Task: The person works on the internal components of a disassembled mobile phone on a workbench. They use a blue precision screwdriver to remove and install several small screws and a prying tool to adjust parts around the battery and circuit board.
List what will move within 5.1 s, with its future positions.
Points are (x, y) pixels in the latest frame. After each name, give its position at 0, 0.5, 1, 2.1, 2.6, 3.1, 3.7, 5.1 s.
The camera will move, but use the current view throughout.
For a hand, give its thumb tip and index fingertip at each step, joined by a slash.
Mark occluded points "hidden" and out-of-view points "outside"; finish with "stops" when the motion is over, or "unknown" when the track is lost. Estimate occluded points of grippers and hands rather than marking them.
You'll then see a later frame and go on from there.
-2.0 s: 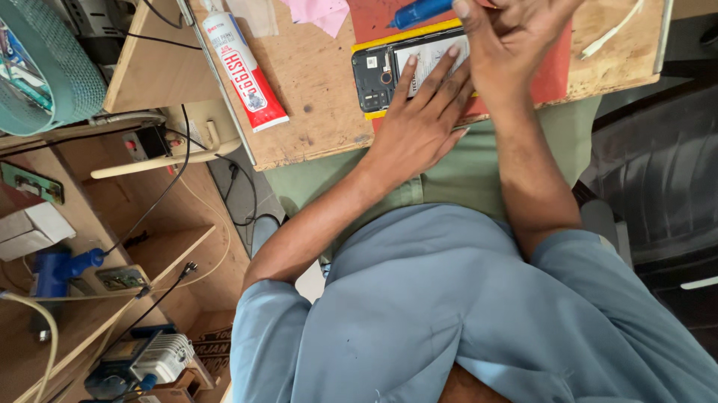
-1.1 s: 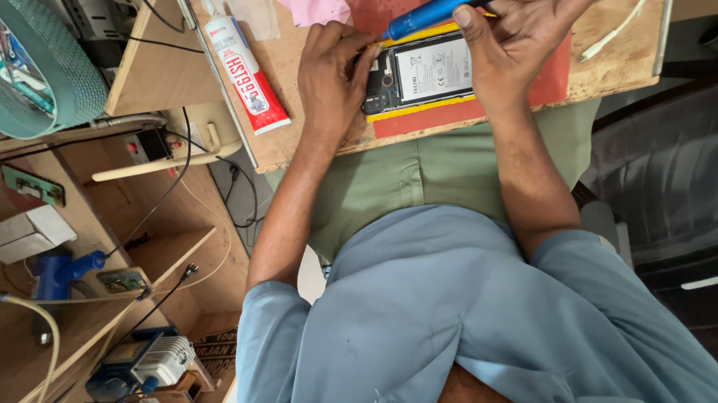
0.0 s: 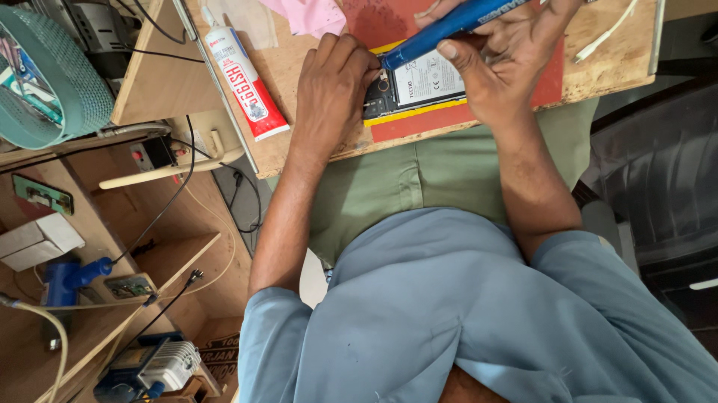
blue precision screwdriver: (460, 21) (479, 14) (525, 27) (599, 44) (581, 46) (554, 53) (543, 60) hidden
left hand: (380, 73)/(373, 65) (392, 85)/(381, 46) (444, 134)/(461, 79) (439, 137)/(476, 85) (441, 136)/(475, 83) (438, 134)/(473, 84) (437, 134)/(471, 85) (446, 120)/(478, 83)
right hand: (441, 39)/outside (471, 30)/outside (562, 18)/outside (572, 64)/(688, 31) (559, 66)/(688, 25) (520, 62)/(617, 27) (513, 68)/(593, 39) (548, 5)/outside

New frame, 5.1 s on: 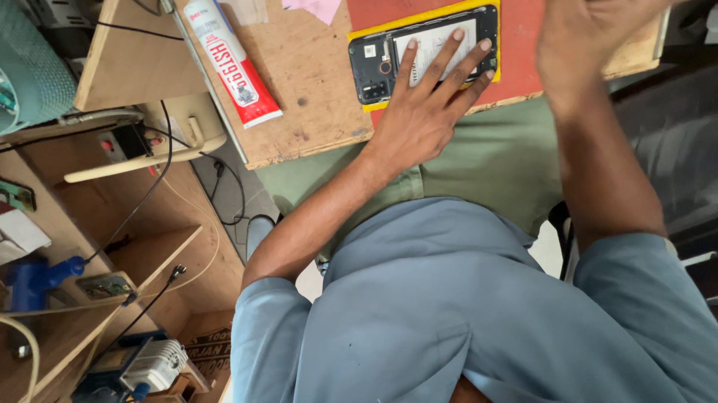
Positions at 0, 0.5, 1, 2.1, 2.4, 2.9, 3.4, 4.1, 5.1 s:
blue precision screwdriver: hidden hidden hidden outside outside outside outside (567, 0) (570, 19)
left hand: (450, 110)/(486, 70) (404, 59)/(400, 30) (376, 24)/(368, 2) (387, 39)/(378, 27) (394, 45)/(382, 27) (445, 100)/(446, 46) (458, 101)/(472, 48) (454, 94)/(472, 50) (451, 97)/(471, 51)

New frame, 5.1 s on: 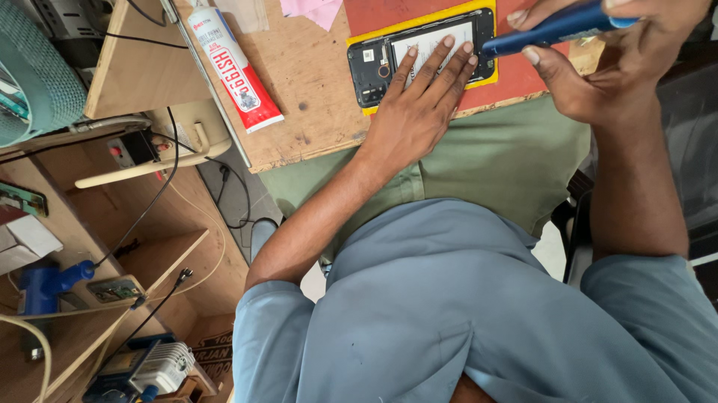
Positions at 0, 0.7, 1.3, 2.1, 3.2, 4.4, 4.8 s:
blue precision screwdriver: (561, 29) hidden hidden (505, 13) (510, 23) (661, 233) (687, 197)
left hand: (450, 104)/(468, 59) (452, 105)/(477, 53) (463, 101)/(471, 49) (436, 60)/(430, 44) (438, 64)/(436, 47) (571, 235)/(572, 224) (547, 225)/(568, 191)
right hand: (528, 42)/outside outside outside outside/(571, 10) (556, 9)/(609, 54) (665, 241)/(675, 231) (674, 192)/(682, 180)

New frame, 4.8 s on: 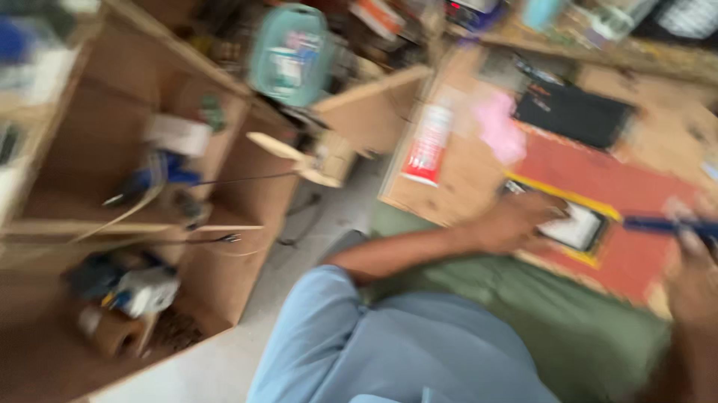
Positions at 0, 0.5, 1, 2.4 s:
blue precision screwdriver: (676, 227) (588, 35) (575, 39) (558, 49)
left hand: (550, 248)/(570, 216) (450, 147)/(453, 105) (457, 145)/(462, 97) (463, 138)/(462, 95)
right hand: (665, 222)/(672, 212) (563, 47)/outside (546, 50)/outside (526, 62)/(595, 24)

